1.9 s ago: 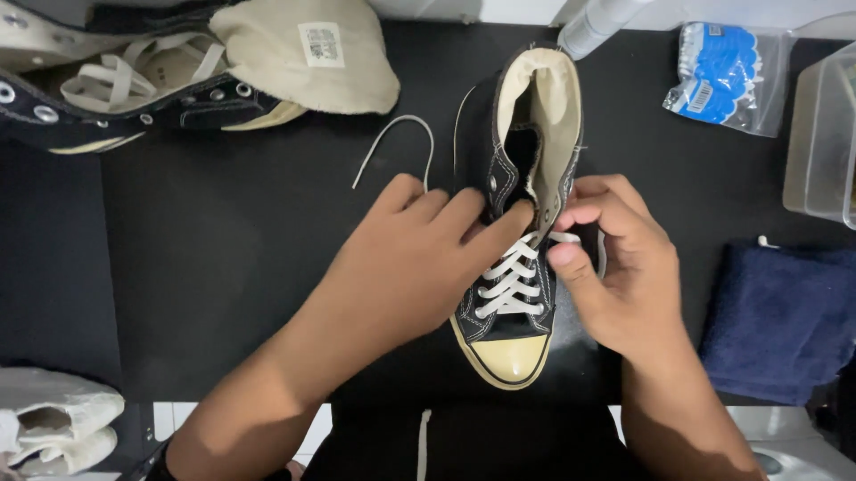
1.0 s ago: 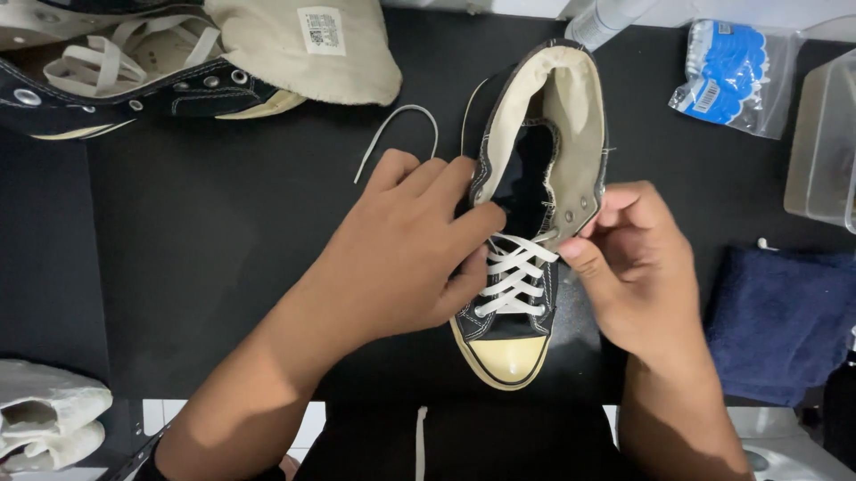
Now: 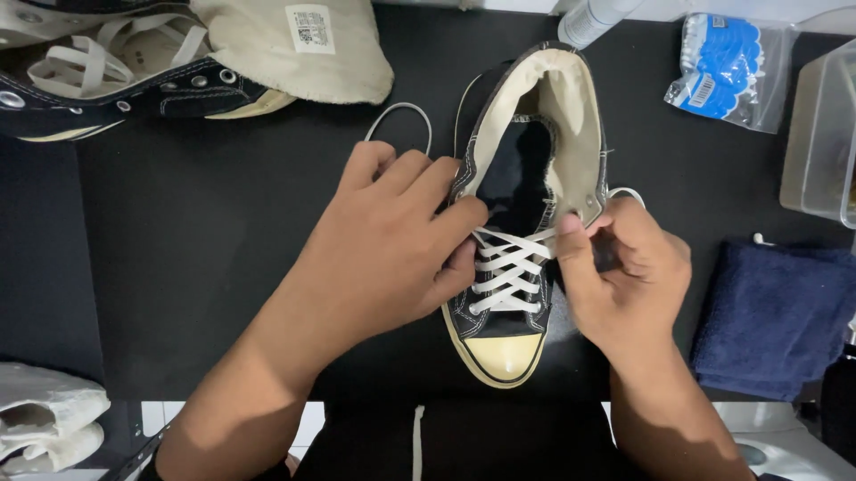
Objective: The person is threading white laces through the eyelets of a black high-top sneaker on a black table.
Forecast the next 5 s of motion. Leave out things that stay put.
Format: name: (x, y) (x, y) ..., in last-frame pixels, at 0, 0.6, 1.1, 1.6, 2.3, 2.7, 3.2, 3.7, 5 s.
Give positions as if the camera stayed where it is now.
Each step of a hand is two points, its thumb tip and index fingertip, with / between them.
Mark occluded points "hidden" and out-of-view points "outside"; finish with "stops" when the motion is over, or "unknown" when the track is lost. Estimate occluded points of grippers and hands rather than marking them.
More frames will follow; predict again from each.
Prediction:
left hand: (466, 233)/(460, 222) (466, 234)/(461, 224) (467, 236)/(463, 222) (469, 236)/(466, 220) (513, 256)/(498, 245) (505, 248)/(503, 245) (499, 243)/(451, 224) (486, 242)/(480, 235) (503, 245)/(484, 230)
right hand: (567, 216)/(592, 255) (576, 218)/(602, 262) (576, 218)/(598, 258) (574, 218)/(597, 258) (579, 239)/(582, 236) (568, 245)/(558, 246) (572, 234)/(578, 235) (561, 232)/(576, 245) (575, 238)/(568, 244)

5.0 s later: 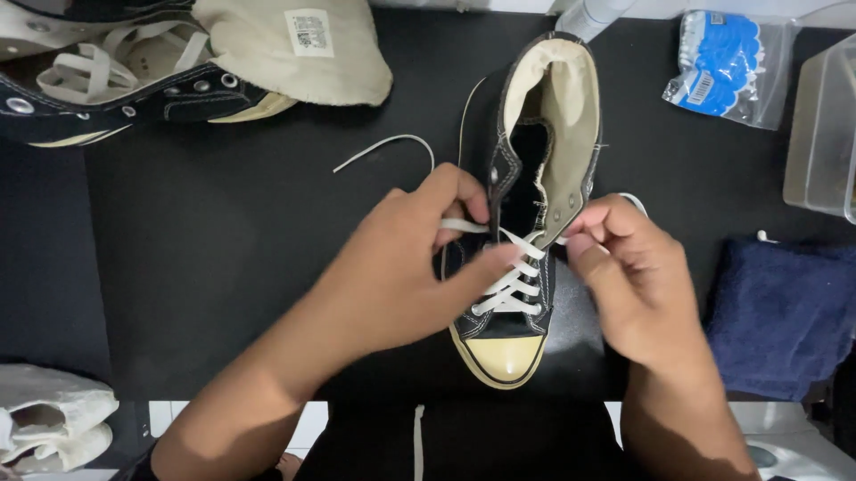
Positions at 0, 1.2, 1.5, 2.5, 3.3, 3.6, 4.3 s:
left hand: (502, 243)/(483, 228) (510, 234)/(467, 230) (472, 218)/(444, 246) outside/(20, 140) (521, 236)/(478, 238) (493, 239)/(473, 242) (495, 207)/(451, 215)
right hand: (575, 236)/(568, 242) (575, 226)/(600, 252) (620, 230)/(621, 248) outside (544, 241)/(573, 258) (567, 230)/(581, 265) (673, 211)/(667, 187)

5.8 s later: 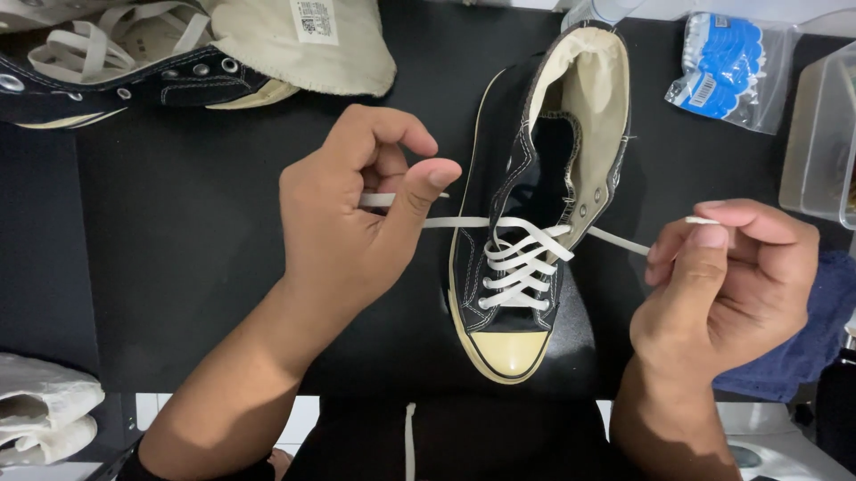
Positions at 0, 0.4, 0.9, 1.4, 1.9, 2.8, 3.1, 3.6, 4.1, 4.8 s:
left hand: (449, 161)/(427, 159) (429, 136)/(414, 145) (488, 186)/(441, 144) (486, 208)/(463, 227) (487, 206)/(461, 226) (496, 195)/(466, 218) stops
right hand: (715, 222)/(713, 223) (706, 217)/(707, 218) (651, 198)/(669, 165) (586, 207)/(614, 238) (588, 208)/(619, 240) (612, 222)/(611, 248) (607, 226)/(607, 242) (603, 225)/(605, 244) (602, 223)/(602, 246) (564, 254)/(572, 239)

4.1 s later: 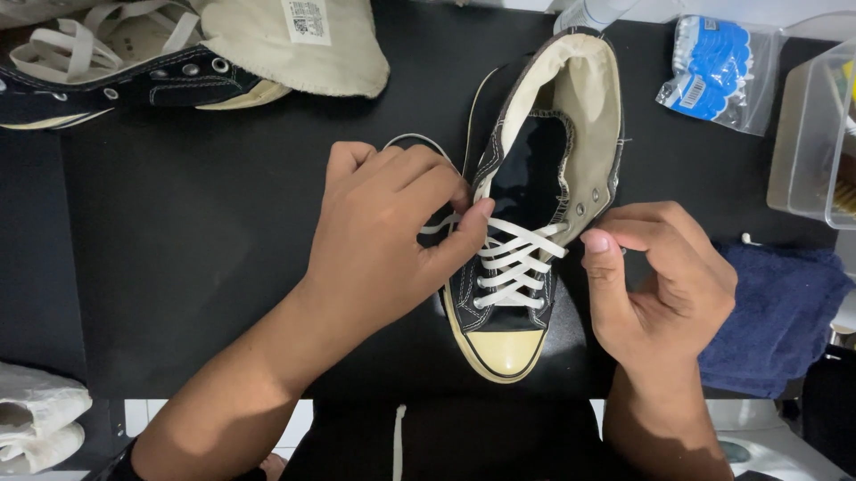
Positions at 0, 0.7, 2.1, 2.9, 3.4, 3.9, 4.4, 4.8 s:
left hand: (486, 197)/(456, 220) (488, 197)/(457, 217) (476, 221)/(467, 225) (494, 221)/(455, 190) (477, 231)/(488, 206) (507, 273)/(497, 177) (511, 270)/(487, 149) (480, 272)/(494, 160)
right hand: (592, 224)/(593, 246) (556, 254)/(563, 240) (570, 232)/(590, 234) (553, 244)/(581, 242) (524, 283)/(581, 195) (517, 269)/(598, 174) (530, 269)/(616, 186) (545, 271)/(612, 190)

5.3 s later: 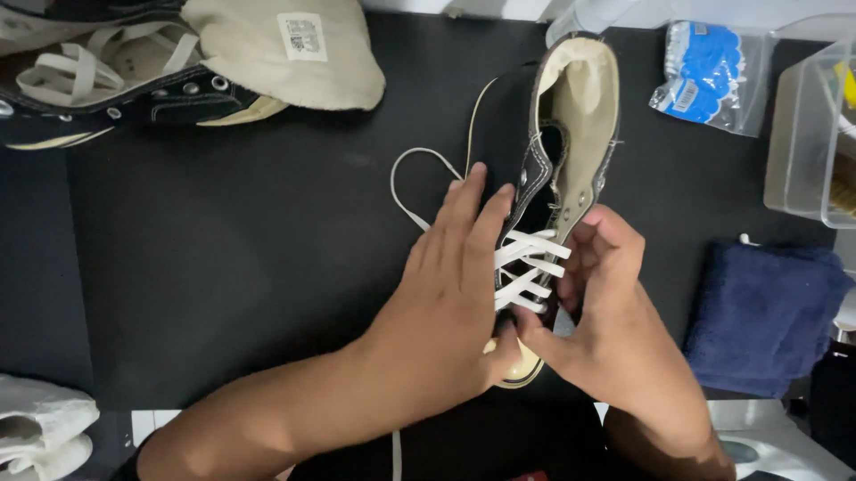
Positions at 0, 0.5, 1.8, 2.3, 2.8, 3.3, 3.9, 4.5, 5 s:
black high-top sneaker: (532, 215) (548, 204) (535, 211) stops
left hand: (515, 319)/(503, 198) (501, 287)/(486, 223) (457, 196)/(451, 214) (298, 158)/(308, 194) (259, 125)/(255, 99) (494, 246)/(494, 203) (489, 224)/(484, 221) (518, 247)/(490, 225) (502, 227)/(486, 225)
right hand: (519, 313)/(577, 220) (539, 293)/(611, 224) (589, 231)/(598, 242) outside/(837, 307) (823, 252)/(827, 209) (565, 252)/(575, 244) (532, 241)/(542, 226) (536, 242)/(553, 227) (541, 325)/(559, 299)

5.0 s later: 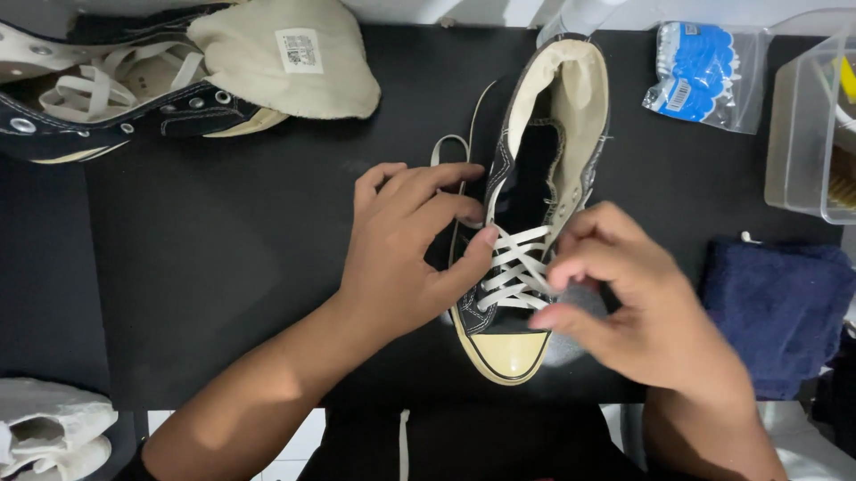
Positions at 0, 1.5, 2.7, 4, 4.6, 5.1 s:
left hand: (492, 228)/(478, 226) (486, 230)/(474, 230) (486, 224)/(482, 229) (490, 229)/(488, 222) (250, 221)/(250, 229) (113, 225)/(59, 192)
right hand: (532, 323)/(551, 298) outside/(804, 343) (595, 242)/(594, 231) (522, 236)/(514, 243) (548, 227)/(558, 215) (562, 226)/(569, 229)

